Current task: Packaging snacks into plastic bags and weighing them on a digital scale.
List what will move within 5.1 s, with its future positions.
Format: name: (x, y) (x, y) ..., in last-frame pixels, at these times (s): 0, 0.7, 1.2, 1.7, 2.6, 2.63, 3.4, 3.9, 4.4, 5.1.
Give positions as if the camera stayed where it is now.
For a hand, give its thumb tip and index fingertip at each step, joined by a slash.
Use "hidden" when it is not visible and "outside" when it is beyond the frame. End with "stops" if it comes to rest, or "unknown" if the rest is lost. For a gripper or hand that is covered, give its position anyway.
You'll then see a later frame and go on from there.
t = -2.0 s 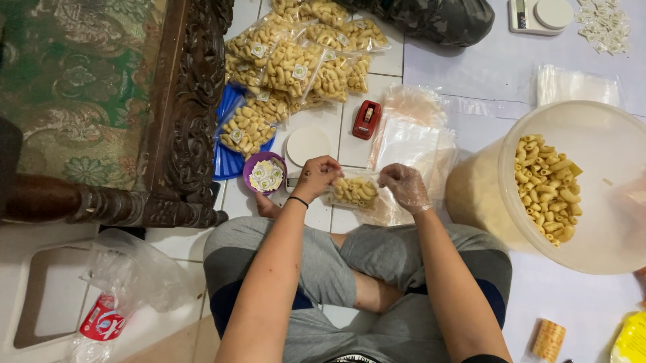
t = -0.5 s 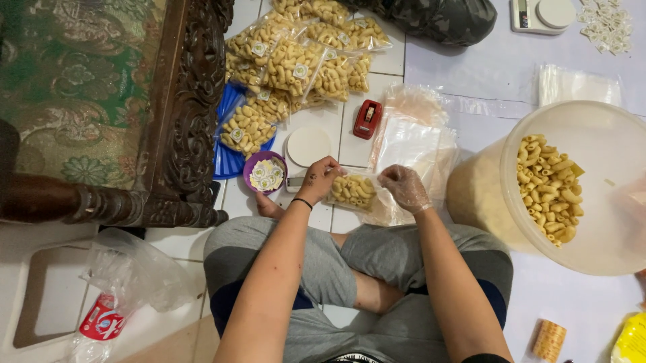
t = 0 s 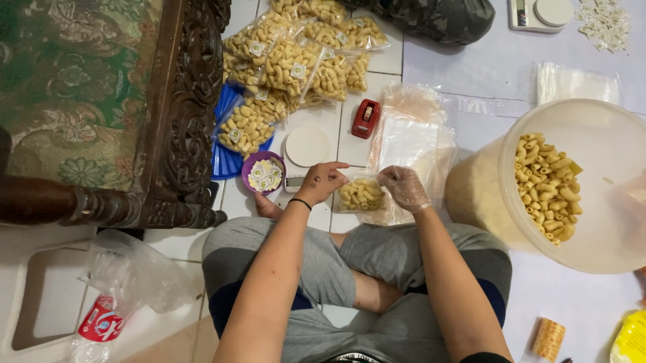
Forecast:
clear bag filled with macaroni snacks: (359, 194) (356, 192) (356, 191) (357, 184) (401, 164) (400, 164) (392, 167) (393, 168) (392, 167) (389, 178)
left hand: (343, 180)/(347, 172) (338, 173)/(345, 169) (343, 171)/(345, 169) (349, 162)/(351, 161) (355, 135)/(345, 129) (357, 133)/(347, 128) (359, 132)/(356, 134) (354, 138)/(355, 142) (346, 141)/(348, 143) (381, 160)/(381, 160)
right hand: (378, 178)/(378, 178) (380, 179)/(378, 171) (376, 179)/(376, 176) (377, 172)/(380, 169) (417, 146)/(416, 150) (415, 147)/(414, 151) (402, 151)/(400, 154) (401, 150)/(401, 155) (401, 151)/(401, 154) (394, 164)/(391, 164)

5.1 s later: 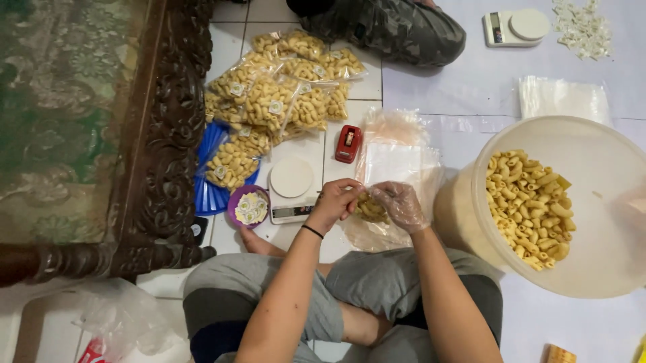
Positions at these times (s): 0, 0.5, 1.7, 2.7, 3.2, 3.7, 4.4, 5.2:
clear bag filled with macaroni snacks: (369, 207) (366, 207) (370, 205) (368, 216) (356, 219) (351, 216) (358, 215) (335, 185)
left hand: (360, 189)/(361, 189) (358, 194)/(359, 197) (366, 193)/(364, 201) (359, 205)/(360, 201) (346, 211)/(348, 213) (344, 211)/(346, 212) (324, 200)/(323, 198) (333, 203)/(320, 186)
right hand: (373, 192)/(371, 192) (372, 197)/(369, 196) (379, 194)/(373, 193) (370, 204)/(366, 204) (369, 209)/(366, 209) (360, 214)/(359, 210) (372, 207)/(370, 207) (321, 190)/(328, 195)

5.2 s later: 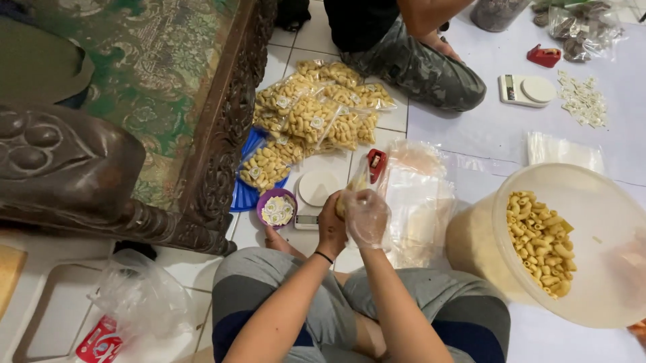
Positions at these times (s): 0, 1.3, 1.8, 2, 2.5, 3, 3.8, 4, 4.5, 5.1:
clear bag filled with macaroni snacks: (351, 197) (274, 144) (258, 138) stops
left hand: (355, 210)/(344, 192) (265, 168)/(254, 164) (317, 194)/(309, 184) (363, 221)/(354, 205) (393, 214)/(388, 212) (409, 214)/(405, 213) (398, 204)/(389, 209) (395, 207)/(389, 212) (395, 211)/(389, 217) (391, 203)/(393, 212)
right hand: (349, 195)/(353, 201) (283, 156)/(299, 145) (384, 246)/(393, 205) (398, 247)/(403, 224) (414, 222)/(416, 225) (399, 229)/(400, 227) (398, 226)/(398, 226) (392, 225)/(398, 227) (403, 230)/(406, 236) (426, 231)/(423, 231)

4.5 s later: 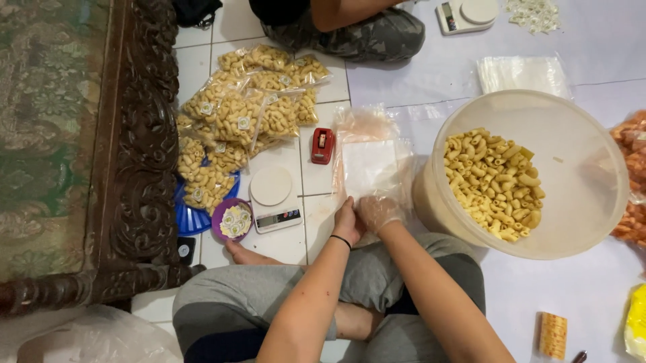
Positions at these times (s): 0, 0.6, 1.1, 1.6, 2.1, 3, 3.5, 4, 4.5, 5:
empty clear plastic bag: (368, 171) (371, 171) (368, 178) (315, 201) (314, 205) (319, 213) (319, 214) (310, 214) (320, 212) (331, 217)
left hand: (350, 192)/(350, 198) (347, 184)/(355, 192) (343, 190)/(346, 198) (265, 178)/(311, 184) (300, 201)/(308, 203) (316, 203)/(317, 209) (306, 210)/(302, 220) (300, 200)/(301, 192) (312, 208)/(313, 192) (307, 204)/(316, 210)
right hand: (365, 209)/(369, 213) (381, 207)/(381, 207) (374, 212)/(373, 211) (354, 176)/(357, 181) (351, 184)/(364, 173) (329, 199)/(328, 201) (334, 201)/(337, 200) (313, 224)/(319, 193) (337, 203)/(332, 196) (356, 203)/(347, 190)

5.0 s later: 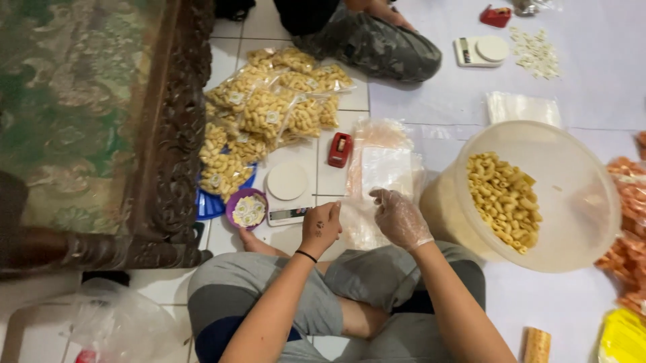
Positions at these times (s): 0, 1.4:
empty clear plastic bag: (359, 219) (513, 186)
left hand: (336, 205)/(341, 212) (512, 176)/(503, 188)
right hand: (383, 210)/(374, 197) (496, 230)/(498, 193)

